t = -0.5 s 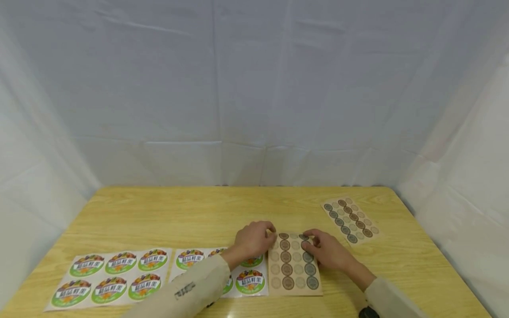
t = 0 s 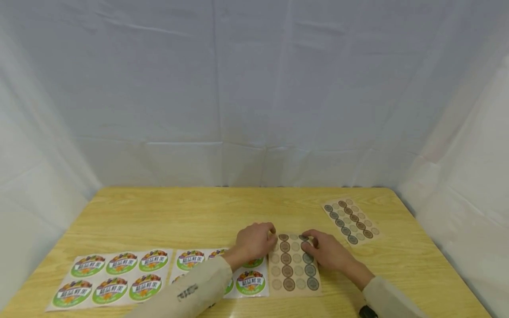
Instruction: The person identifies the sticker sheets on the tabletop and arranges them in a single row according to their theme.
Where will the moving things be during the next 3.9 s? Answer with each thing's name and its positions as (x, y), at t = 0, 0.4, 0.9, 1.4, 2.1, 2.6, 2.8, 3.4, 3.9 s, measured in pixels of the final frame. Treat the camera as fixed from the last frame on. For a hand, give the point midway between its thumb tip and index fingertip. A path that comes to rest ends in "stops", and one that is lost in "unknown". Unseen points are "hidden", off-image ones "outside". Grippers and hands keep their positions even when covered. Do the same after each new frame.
left hand: (268, 232) (267, 233) (268, 231) (268, 232) (267, 233) (275, 230) (275, 228) (288, 222) (300, 219)
right hand: (293, 236) (293, 238) (293, 238) (293, 238) (293, 239) (296, 235) (302, 232) (334, 216) (345, 206)

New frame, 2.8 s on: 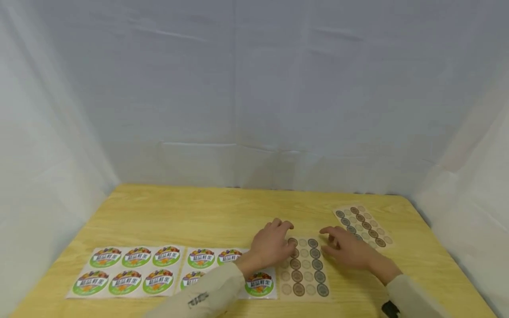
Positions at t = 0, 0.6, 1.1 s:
left hand: (285, 231) (298, 226) (310, 223)
right hand: (312, 236) (345, 222) (357, 212)

